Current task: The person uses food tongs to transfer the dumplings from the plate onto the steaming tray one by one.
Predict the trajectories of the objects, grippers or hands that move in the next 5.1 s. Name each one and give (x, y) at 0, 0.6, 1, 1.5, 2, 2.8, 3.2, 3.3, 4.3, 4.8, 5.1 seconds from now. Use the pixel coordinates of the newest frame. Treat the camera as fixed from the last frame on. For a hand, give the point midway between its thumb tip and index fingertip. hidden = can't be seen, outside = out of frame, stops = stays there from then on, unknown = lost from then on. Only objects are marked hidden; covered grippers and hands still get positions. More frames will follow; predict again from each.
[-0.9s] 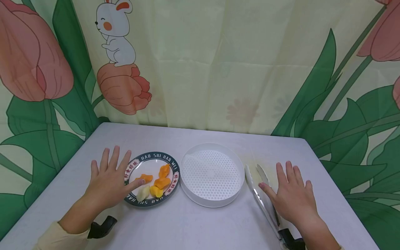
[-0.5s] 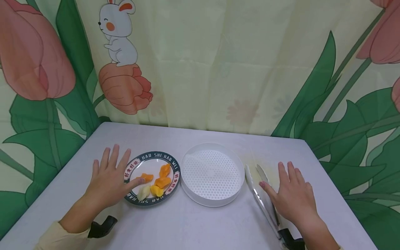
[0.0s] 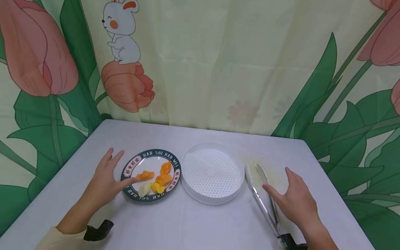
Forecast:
metal food tongs: (265, 197) (265, 197) (265, 197) (264, 196) (264, 195) (265, 179) (241, 174) (230, 176) (193, 180) (189, 181) (187, 180)
left hand: (131, 166) (130, 177) (131, 181) stops
right hand: (278, 178) (273, 189) (268, 195) (265, 198) (268, 199) (272, 183) (250, 179) (240, 179) (202, 183) (196, 183) (193, 184)

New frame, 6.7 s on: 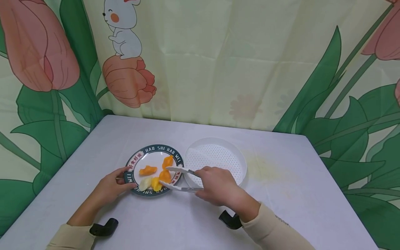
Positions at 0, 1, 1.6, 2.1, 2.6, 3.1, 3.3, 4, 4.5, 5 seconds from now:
metal food tongs: (189, 181) (188, 185) (186, 188) (189, 190) (184, 189) (180, 187) (183, 187) (180, 185) (182, 184) (205, 167)
orange dumpling: (165, 177) (164, 176) (161, 176) (161, 176) (161, 174) (160, 171) (161, 170) (161, 169) (161, 165) (183, 146)
right hand: (198, 185) (195, 191) (195, 194) (198, 197) (190, 197) (188, 195) (191, 194) (187, 192) (190, 189) (213, 174)

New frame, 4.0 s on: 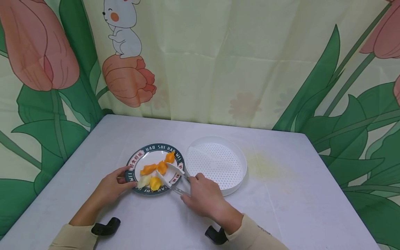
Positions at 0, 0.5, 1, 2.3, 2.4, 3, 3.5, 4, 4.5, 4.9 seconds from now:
metal food tongs: (181, 183) (183, 182) (206, 165) (218, 166) (218, 166) (213, 164) (199, 176) (188, 188) (182, 195) (181, 193)
orange dumpling: (162, 167) (162, 163) (184, 144) (200, 149) stops
right hand: (188, 190) (191, 187) (214, 172) (225, 171) (225, 171) (220, 170) (207, 182) (197, 193) (191, 201) (189, 200)

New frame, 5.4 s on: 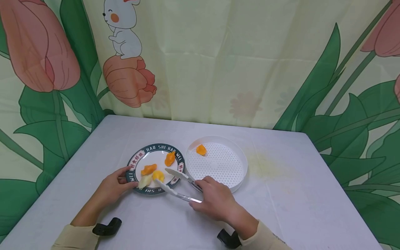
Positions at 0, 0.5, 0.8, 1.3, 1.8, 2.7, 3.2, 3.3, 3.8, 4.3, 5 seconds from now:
metal food tongs: (186, 190) (182, 189) (180, 188) (184, 185) (208, 166) (230, 158) (231, 160) (230, 160) (224, 161) (209, 167) (192, 179)
yellow dumpling: (158, 176) (158, 176) (158, 174) (159, 169) (182, 146) (210, 147) (219, 153) stops
right hand: (194, 196) (190, 196) (189, 195) (193, 191) (215, 173) (237, 165) (238, 166) (238, 166) (232, 168) (218, 175) (200, 186)

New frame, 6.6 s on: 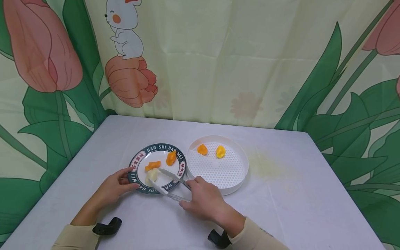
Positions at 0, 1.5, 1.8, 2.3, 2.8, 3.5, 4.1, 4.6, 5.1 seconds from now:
metal food tongs: (176, 187) (174, 186) (175, 186) (182, 179) (201, 171) (217, 167) (216, 168) (215, 168) (214, 164)
white dumpling: (151, 176) (154, 173) (154, 172) (159, 164) (178, 152) (197, 150) (197, 152) stops
right hand: (185, 195) (183, 193) (183, 193) (190, 185) (208, 178) (224, 174) (222, 174) (222, 174) (221, 170)

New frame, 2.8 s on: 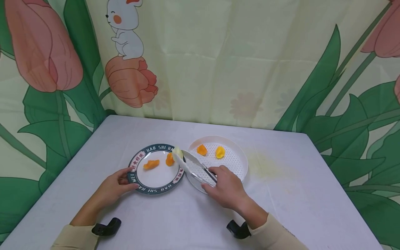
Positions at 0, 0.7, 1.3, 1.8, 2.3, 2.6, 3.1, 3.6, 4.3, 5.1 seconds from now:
metal food tongs: (201, 172) (216, 168) (215, 168) (215, 168) (213, 164) (204, 167) (185, 172) (176, 175) (172, 177) (178, 174)
white dumpling: (178, 153) (197, 150) (196, 152) stops
right hand: (207, 178) (223, 174) (222, 174) (222, 174) (221, 170) (211, 173) (192, 178) (183, 179) (179, 181) (184, 179)

